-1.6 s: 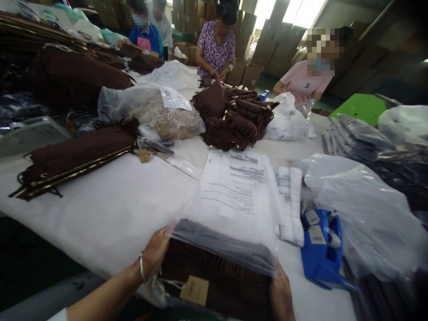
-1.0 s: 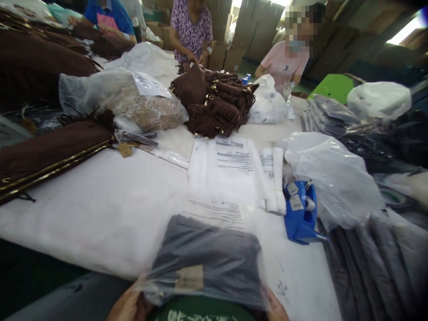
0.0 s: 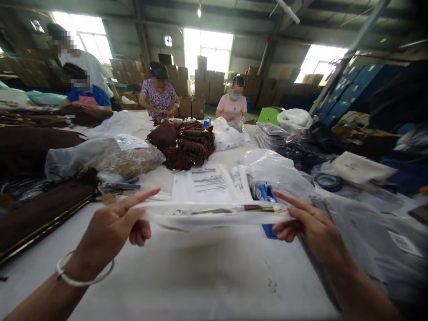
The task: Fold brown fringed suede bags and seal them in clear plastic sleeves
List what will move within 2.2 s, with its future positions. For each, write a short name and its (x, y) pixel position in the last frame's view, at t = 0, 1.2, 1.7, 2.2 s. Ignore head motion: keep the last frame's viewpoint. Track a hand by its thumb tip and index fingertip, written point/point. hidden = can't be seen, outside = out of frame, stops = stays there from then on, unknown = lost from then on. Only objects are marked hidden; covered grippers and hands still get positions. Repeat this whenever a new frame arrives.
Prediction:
brown fringed suede bag: (214, 212) (209, 231) (206, 237) (206, 237)
clear plastic sleeve: (214, 215) (212, 250) (211, 255) (219, 249)
right hand: (289, 211)/(279, 196) (207, 255)/(198, 249) outside/(250, 295) (267, 278)/(261, 264)

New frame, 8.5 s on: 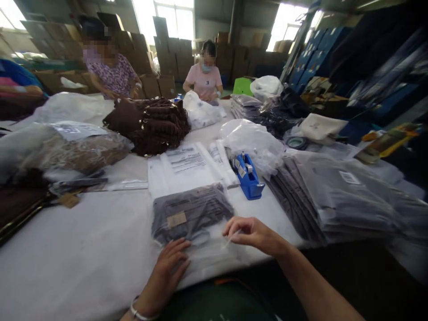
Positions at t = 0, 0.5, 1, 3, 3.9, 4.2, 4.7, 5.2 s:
brown fringed suede bag: (191, 214) hidden hidden (187, 225) (187, 226) (188, 226) (185, 231) (184, 232)
clear plastic sleeve: (194, 230) (192, 225) (191, 229) (188, 232) (190, 231) (190, 231) (187, 237) (184, 237)
piece of clear tape: hidden hidden hidden hidden hidden (265, 191) (194, 215) (192, 223)
left hand: (187, 261)/(189, 261) (180, 260)/(186, 254) (150, 283)/(173, 266) (191, 239)/(187, 239) unknown

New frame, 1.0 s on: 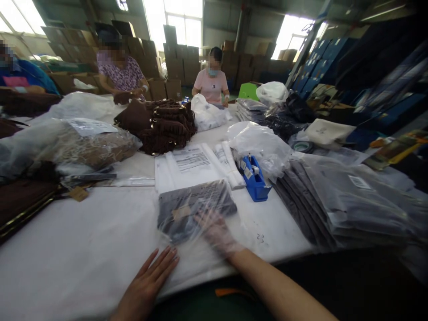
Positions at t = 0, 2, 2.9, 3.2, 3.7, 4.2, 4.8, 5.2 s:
brown fringed suede bag: hidden (193, 222) (194, 224) (194, 224) (192, 229) (190, 230) stops
clear plastic sleeve: (197, 227) (195, 230) (196, 229) (196, 229) (193, 234) stops
piece of clear tape: hidden hidden hidden (271, 192) (200, 213) (199, 221) (212, 225) (214, 216)
left hand: (156, 280)/(180, 264) (197, 238)/(192, 237) unknown

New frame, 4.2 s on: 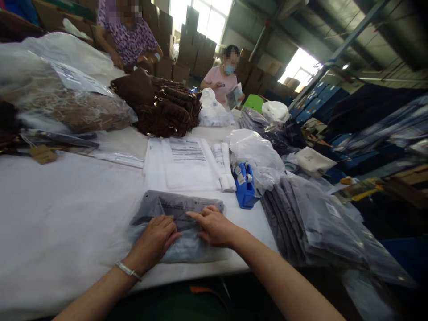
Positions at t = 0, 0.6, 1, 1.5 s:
piece of clear tape: (188, 216) (199, 222) (208, 214) (207, 247)
left hand: (179, 235)/(174, 237) (179, 234)/(175, 236) (178, 234)/(175, 235) (200, 255)/(209, 248)
right hand: (201, 236)/(188, 213) (200, 236)/(205, 228) (210, 212)/(206, 205) (216, 244)/(213, 227)

